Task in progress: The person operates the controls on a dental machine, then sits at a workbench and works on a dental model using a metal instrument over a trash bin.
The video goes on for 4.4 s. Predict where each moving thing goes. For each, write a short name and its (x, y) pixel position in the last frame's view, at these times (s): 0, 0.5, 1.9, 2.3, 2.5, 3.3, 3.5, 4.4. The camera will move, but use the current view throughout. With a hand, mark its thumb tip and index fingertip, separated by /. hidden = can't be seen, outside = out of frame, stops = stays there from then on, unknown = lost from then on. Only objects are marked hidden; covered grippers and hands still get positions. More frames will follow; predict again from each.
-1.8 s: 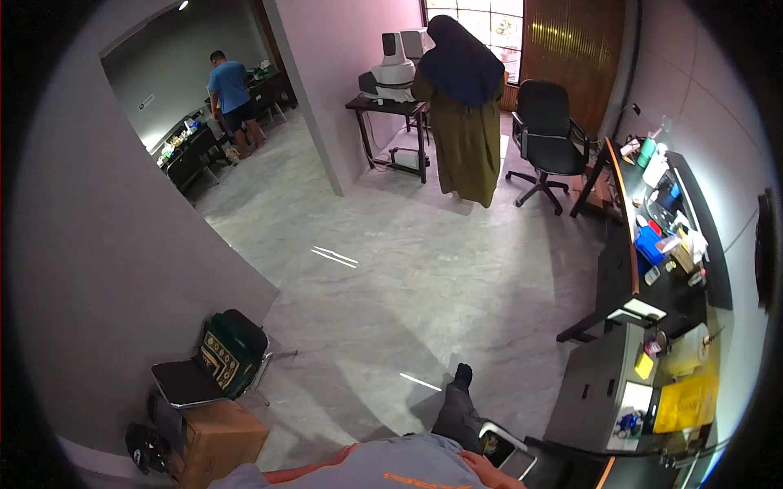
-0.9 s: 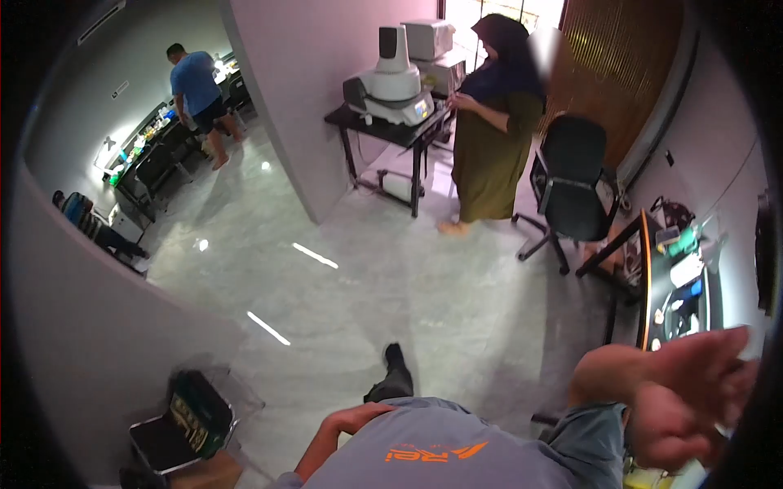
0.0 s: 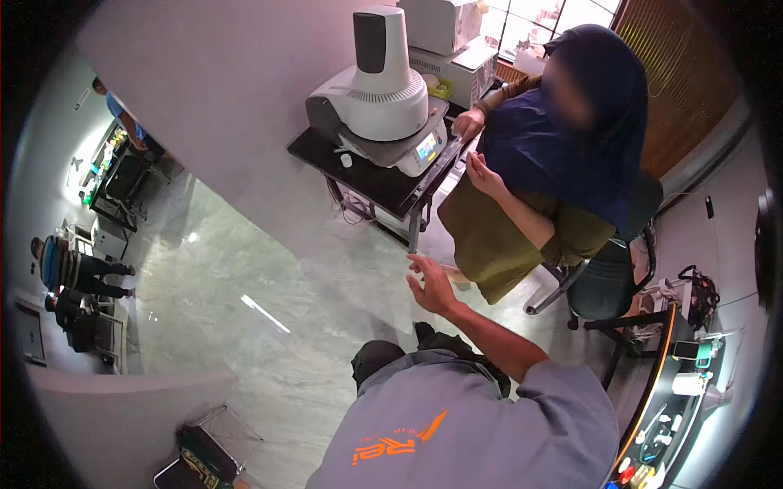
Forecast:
left hand: (349, 400)/(347, 405) (316, 349)/(317, 351) (343, 325)/(342, 327) stops
right hand: (411, 279)/(411, 256) (390, 237)/(393, 218) (428, 160)/(436, 142) (432, 162)/(440, 142) (433, 166)/(443, 145) (427, 161)/(438, 143) (426, 161)/(438, 145) (415, 198)/(431, 180)

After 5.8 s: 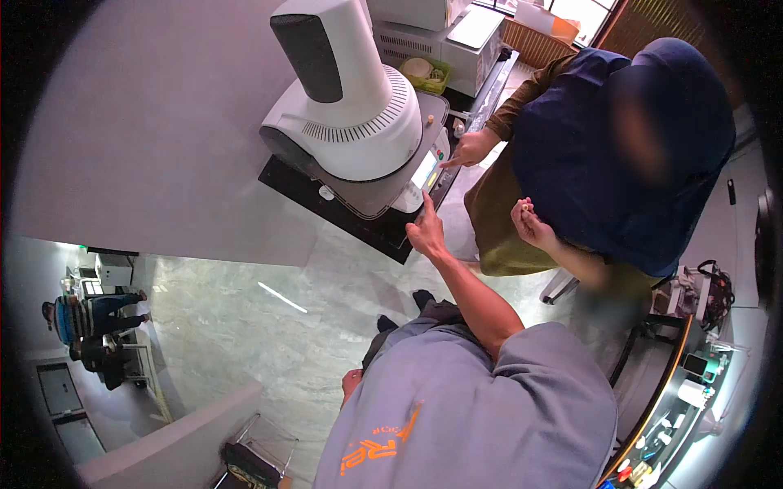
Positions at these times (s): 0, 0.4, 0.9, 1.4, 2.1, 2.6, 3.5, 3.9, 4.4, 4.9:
left hand: (360, 368)/(359, 369) (360, 369)/(359, 369) (359, 369)/(360, 370) (358, 368)/(359, 369) (360, 368)/(359, 368) (357, 366)/(359, 367) (359, 365)/(359, 367) (234, 384)/(202, 359) (271, 413)/(251, 396) (218, 426)/(210, 415)
right hand: (413, 226)/(427, 191) (417, 217)/(433, 186) (420, 228)/(436, 194) (429, 228)/(446, 198) (421, 236)/(432, 210) (421, 235)/(435, 209) (418, 228)/(435, 196) (419, 230)/(432, 198) stops

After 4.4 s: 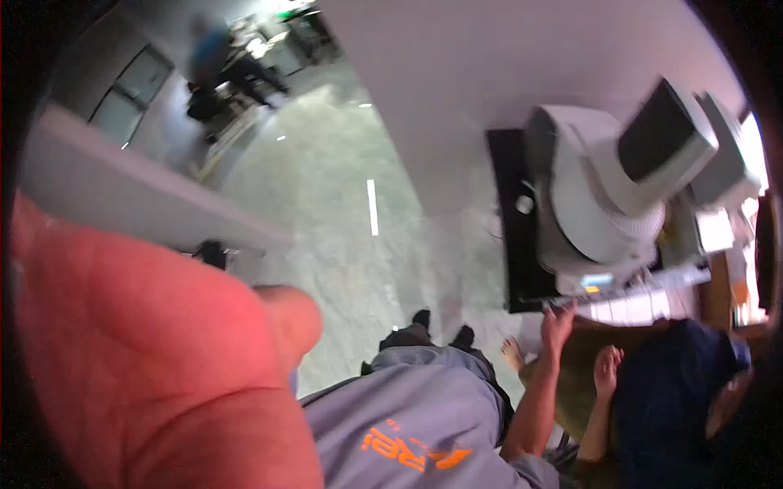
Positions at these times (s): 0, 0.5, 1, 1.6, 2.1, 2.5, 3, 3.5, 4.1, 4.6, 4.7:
left hand: (461, 400)/(486, 380) (294, 291)/(301, 275) (368, 346)/(359, 349) (389, 335)/(386, 335) (381, 345)/(378, 345) stops
right hand: (546, 310)/(572, 297) (544, 308)/(572, 296) (545, 307)/(576, 293) (555, 299)/(591, 279) (556, 303)/(579, 298) (555, 303)/(583, 292) stops

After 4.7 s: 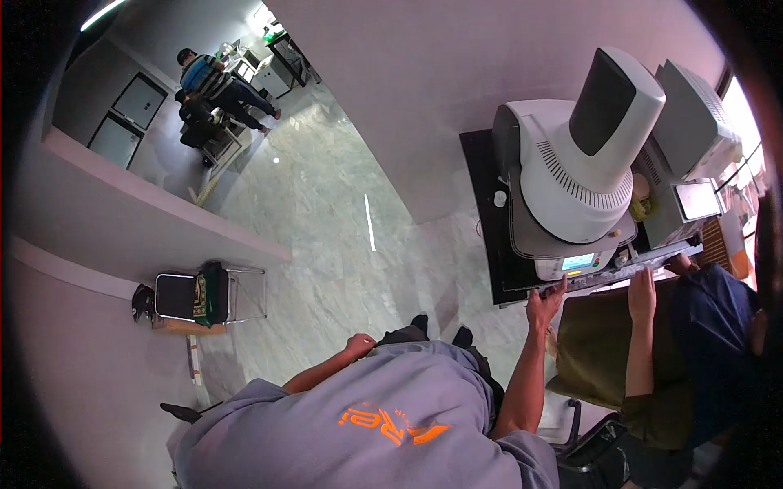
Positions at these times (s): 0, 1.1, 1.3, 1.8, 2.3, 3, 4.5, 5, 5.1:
right hand: (535, 291)/(566, 275) (535, 288)/(567, 272) (535, 288)/(568, 276) (536, 289)/(568, 273) (535, 287)/(566, 275) (534, 288)/(567, 271) (600, 283)/(638, 279) (576, 281)/(601, 274) (570, 281)/(595, 273)

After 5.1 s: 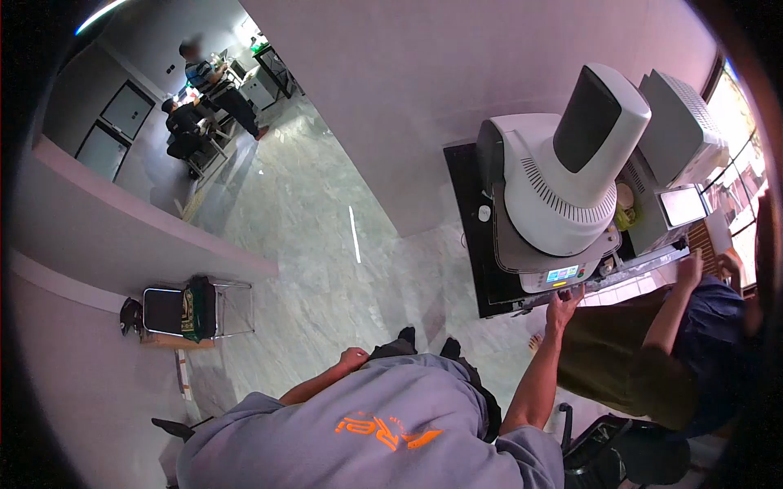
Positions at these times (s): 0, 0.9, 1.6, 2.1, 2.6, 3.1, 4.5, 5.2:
right hand: (555, 292)/(580, 283) (541, 291)/(574, 275) (543, 291)/(576, 280) (543, 296)/(573, 278) (544, 295)/(573, 278) (542, 298)/(569, 278) (545, 294)/(578, 281) (537, 301)/(566, 281)

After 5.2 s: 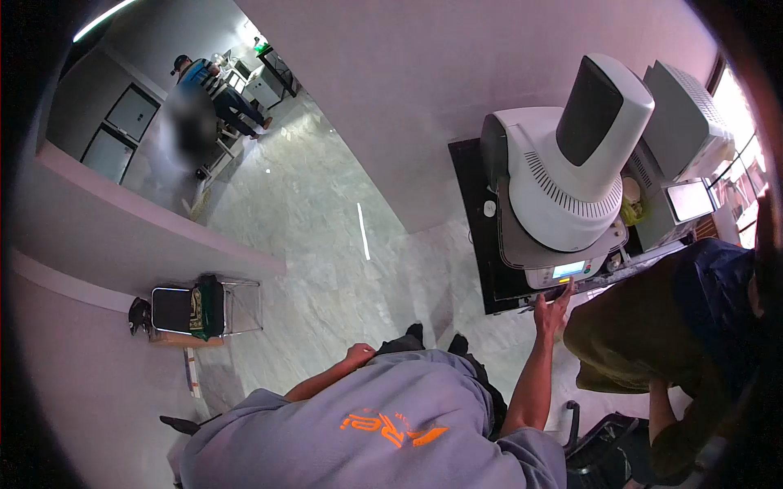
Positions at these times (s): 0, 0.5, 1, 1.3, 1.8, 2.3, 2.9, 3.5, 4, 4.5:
right hand: (543, 297)/(572, 277) (534, 298)/(566, 278) (541, 299)/(573, 284) (542, 301)/(565, 285) (535, 307)/(546, 293) (538, 303)/(565, 283) (547, 294)/(583, 275) (546, 295)/(583, 272) (535, 309)/(556, 299) (507, 351)/(510, 347)

